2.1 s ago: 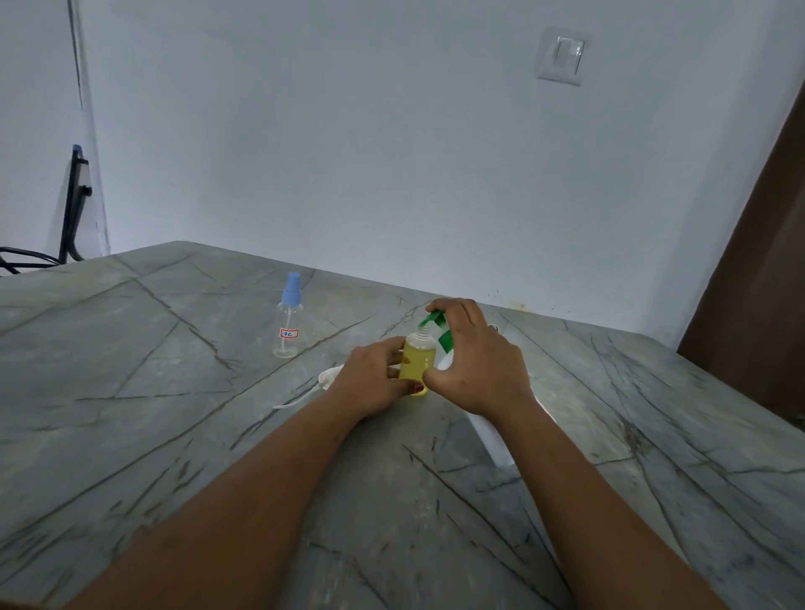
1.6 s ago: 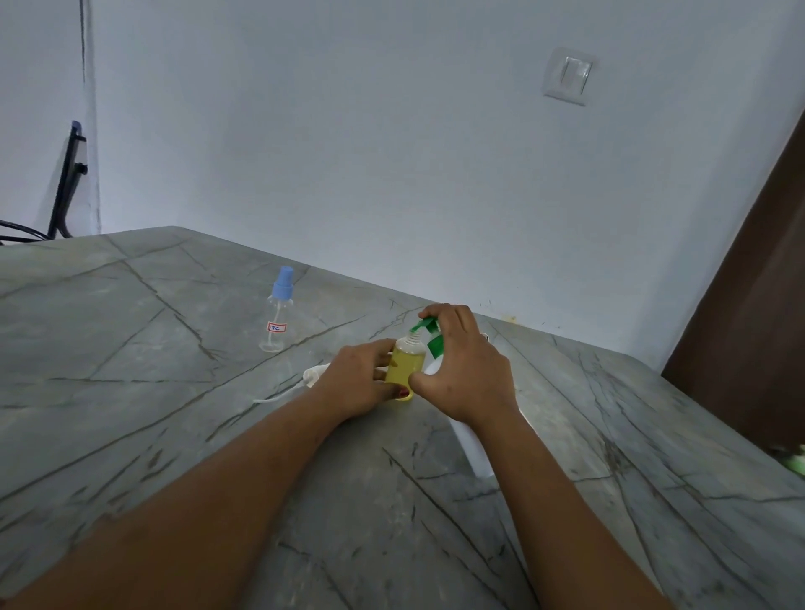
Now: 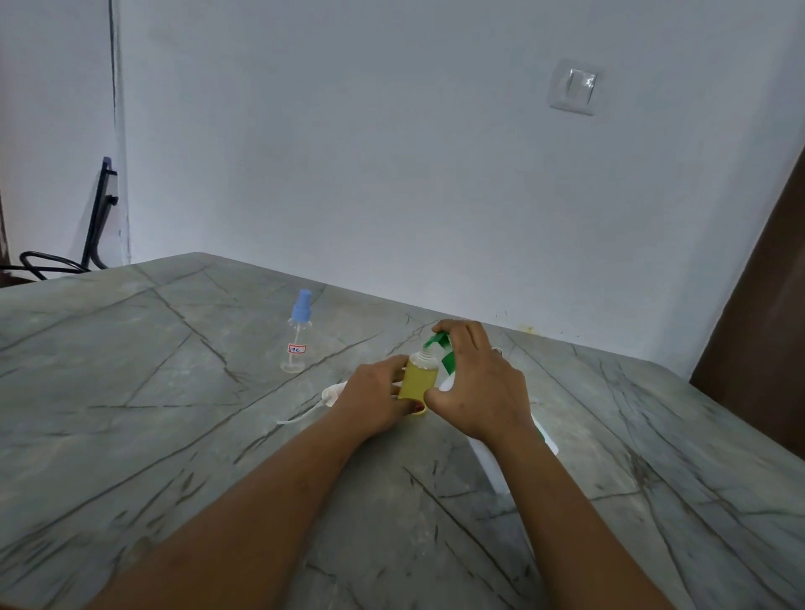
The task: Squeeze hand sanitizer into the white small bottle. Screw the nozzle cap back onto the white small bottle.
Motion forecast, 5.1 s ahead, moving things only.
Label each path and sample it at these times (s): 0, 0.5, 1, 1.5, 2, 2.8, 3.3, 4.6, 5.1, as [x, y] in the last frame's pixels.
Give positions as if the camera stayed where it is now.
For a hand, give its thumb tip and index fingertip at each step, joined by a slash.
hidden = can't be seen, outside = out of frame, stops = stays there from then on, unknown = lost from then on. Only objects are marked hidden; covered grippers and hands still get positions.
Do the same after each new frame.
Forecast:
white sanitizer bottle with green pump: [481, 428] [479, 428] [491, 421] [490, 426] [484, 423] [483, 423] [484, 424] [522, 384] [522, 384]
left hand: [426, 398]/[415, 357] [426, 398]/[415, 355] [424, 399]/[414, 353] [427, 401]/[418, 356] [429, 400]/[419, 358] [428, 398]/[417, 355] [428, 398]/[417, 357] [421, 413]/[407, 381] unknown
right hand: [419, 391]/[434, 330] [422, 388]/[439, 333] [437, 378]/[458, 316] [433, 388]/[446, 325] [426, 391]/[439, 336] [426, 389]/[439, 327] [425, 390]/[439, 335] [420, 316]/[423, 287] [335, 383]/[324, 375]

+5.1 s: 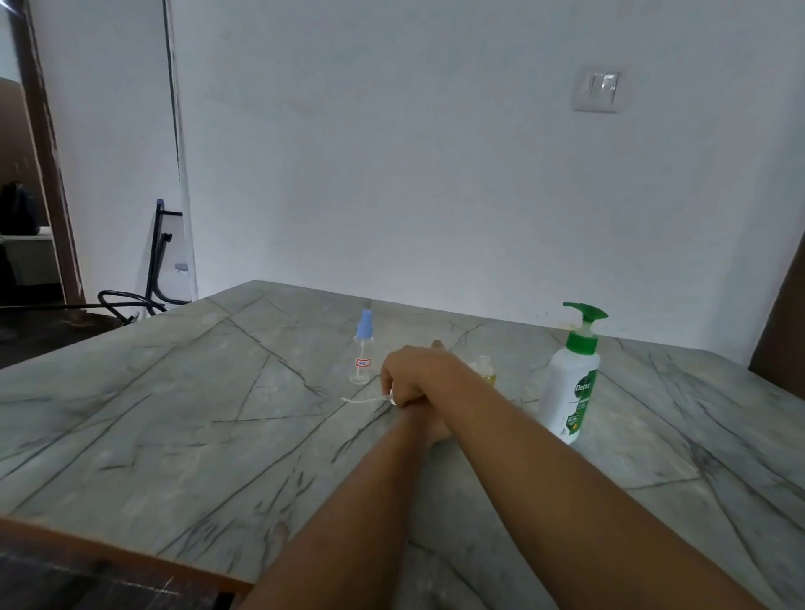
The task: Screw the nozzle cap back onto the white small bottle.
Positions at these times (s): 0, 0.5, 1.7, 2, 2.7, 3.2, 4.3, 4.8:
white spray nozzle cap with tube: [395, 396] [448, 321] [527, 326] [533, 324] [493, 354] stops
right hand: [400, 391]/[389, 384] [432, 329]/[455, 306] [521, 326]/[520, 294] [525, 332]/[526, 294] [493, 348]/[483, 328] [486, 357]/[485, 332] [472, 350]/[481, 330] [466, 356]/[481, 334]

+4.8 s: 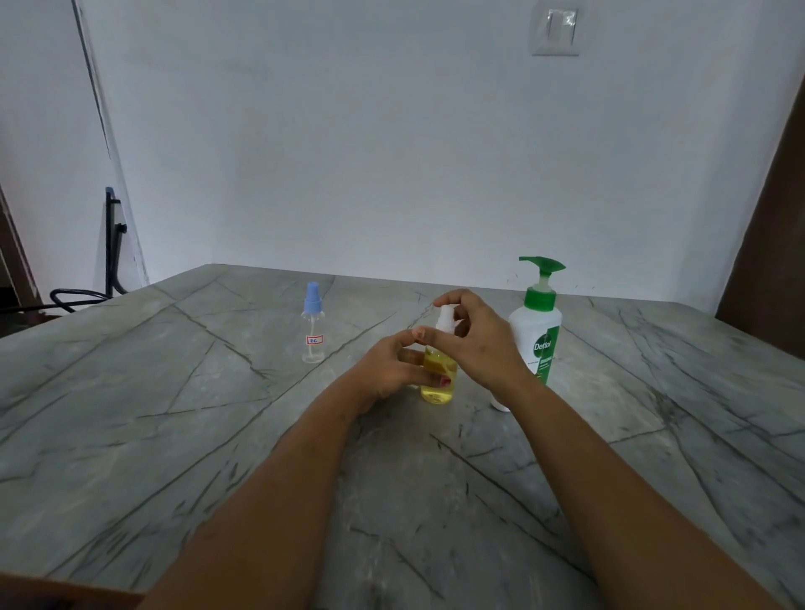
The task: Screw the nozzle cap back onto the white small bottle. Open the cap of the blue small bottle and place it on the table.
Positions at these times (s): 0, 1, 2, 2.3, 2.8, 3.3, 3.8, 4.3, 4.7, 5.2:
small clear bottle of yellow liquid: [439, 374] [436, 371] [432, 369] [426, 361] [421, 339] [421, 324] stops
white spray nozzle cap with tube: [447, 319] [442, 321] [439, 317] [432, 316] [427, 298] [427, 288] stops
small clear bottle with red label: [313, 338] [313, 338] [313, 338] [313, 338] [313, 338] [313, 338] [313, 331] [417, 366] [424, 369] [424, 367]
blue spray nozzle cap with tube: [312, 298] [312, 298] [312, 298] [312, 298] [312, 298] [312, 298] [313, 299] [420, 319] [430, 323] [429, 324]
left hand: [446, 376]/[439, 338] [440, 376]/[437, 343] [436, 371]/[430, 345] [435, 366]/[424, 339] [402, 354]/[391, 317] [388, 337]/[385, 319] [333, 322]/[299, 316] [430, 362]/[429, 351] [435, 376]/[436, 355] [435, 375]/[439, 357]
right hand: [417, 323]/[434, 297] [433, 323]/[426, 300] [427, 319]/[442, 300] [420, 334]/[445, 301] [415, 329]/[434, 312] [414, 321]/[436, 303] [388, 354]/[410, 316] [410, 325]/[422, 304] [413, 331]/[427, 317] [451, 328]/[439, 289]

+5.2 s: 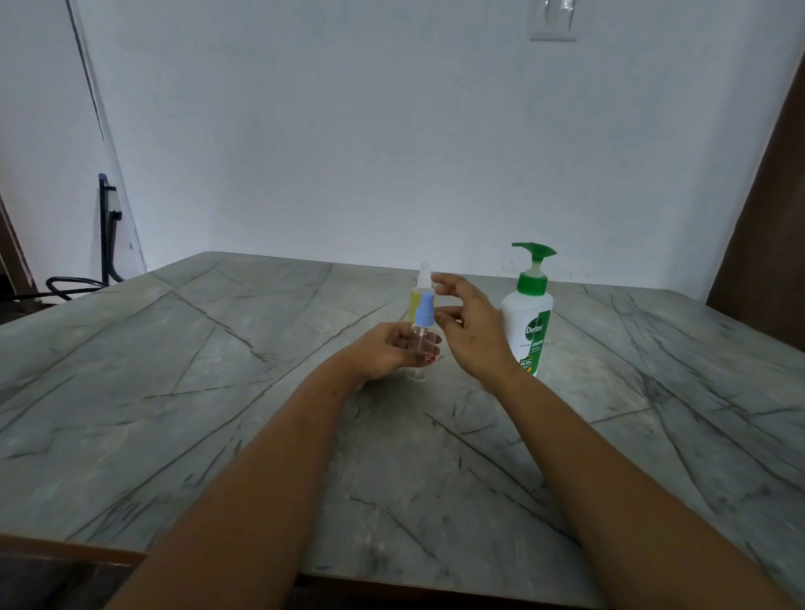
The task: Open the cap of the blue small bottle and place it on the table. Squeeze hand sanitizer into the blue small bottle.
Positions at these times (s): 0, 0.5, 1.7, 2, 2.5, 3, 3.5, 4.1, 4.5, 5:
white sanitizer bottle with green pump: [527, 321] [527, 321] [527, 321] [527, 321] [527, 321] [515, 327] [521, 324] [534, 371] [515, 374] [514, 372]
small clear bottle with red label: [420, 351] [420, 351] [399, 338] [398, 339] [399, 339] [410, 337] [430, 344] [439, 350] stops
blue spray nozzle cap with tube: [425, 309] [427, 308] [453, 296] [442, 351] [440, 355] [448, 360] stops
left hand: [431, 359]/[435, 341] [430, 354]/[431, 340] [417, 344]/[407, 318] [417, 346]/[403, 324] [417, 347]/[404, 323] [426, 344]/[413, 321] [443, 362]/[436, 344] [454, 366]/[448, 343] [458, 367]/[452, 343] [455, 373]/[451, 343]
right hand: [446, 313]/[435, 275] [400, 319]/[414, 272] [441, 296]/[453, 289] [433, 345]/[438, 341] [427, 359]/[438, 327] [483, 253]/[482, 241] [487, 285]/[543, 239] [491, 359]/[465, 293] [446, 371]/[453, 295] [454, 364]/[457, 300]

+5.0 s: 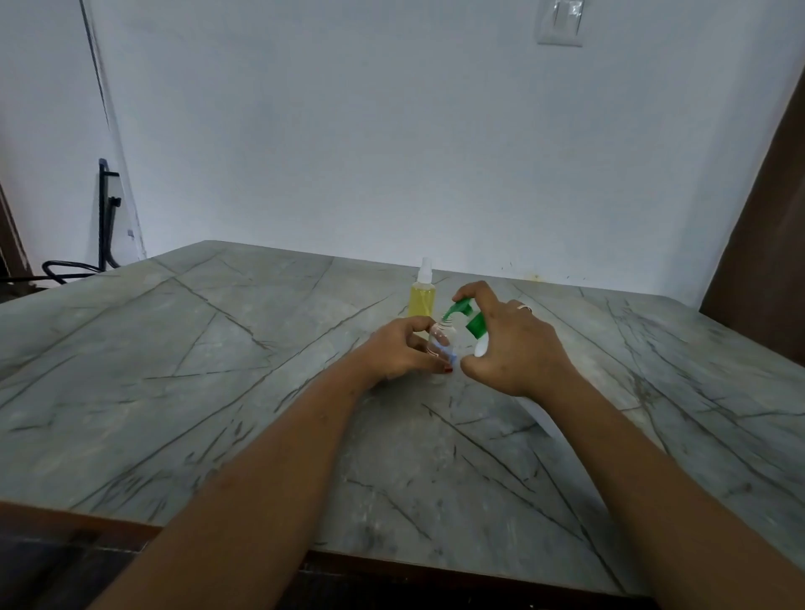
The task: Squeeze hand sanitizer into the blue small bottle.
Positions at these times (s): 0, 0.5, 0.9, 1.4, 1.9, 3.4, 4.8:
left hand: [452, 367]/[449, 337] [444, 376]/[444, 338] [441, 385]/[446, 354] [437, 385]/[444, 357] [439, 386]/[445, 357] stops

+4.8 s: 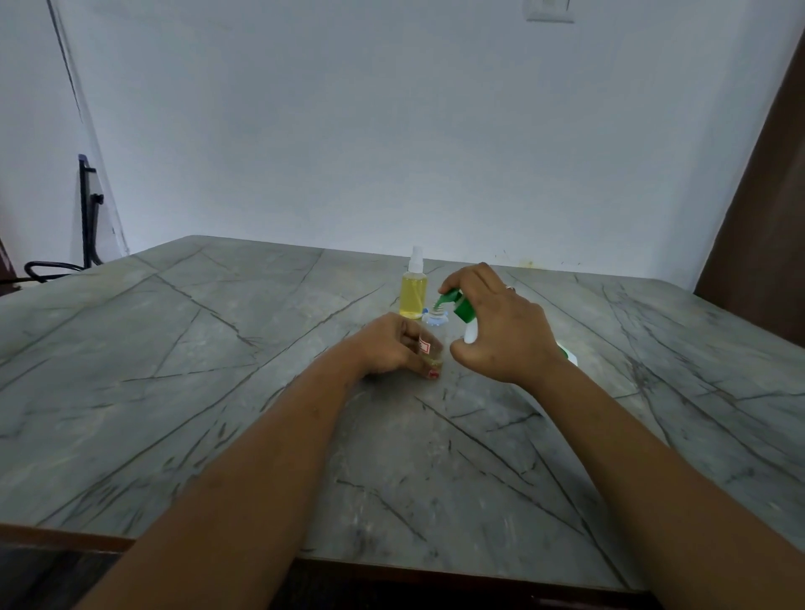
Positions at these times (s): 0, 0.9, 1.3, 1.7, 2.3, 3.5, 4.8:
right hand: [453, 346]/[443, 297] [460, 359]/[436, 275] [461, 348]/[442, 297] stops

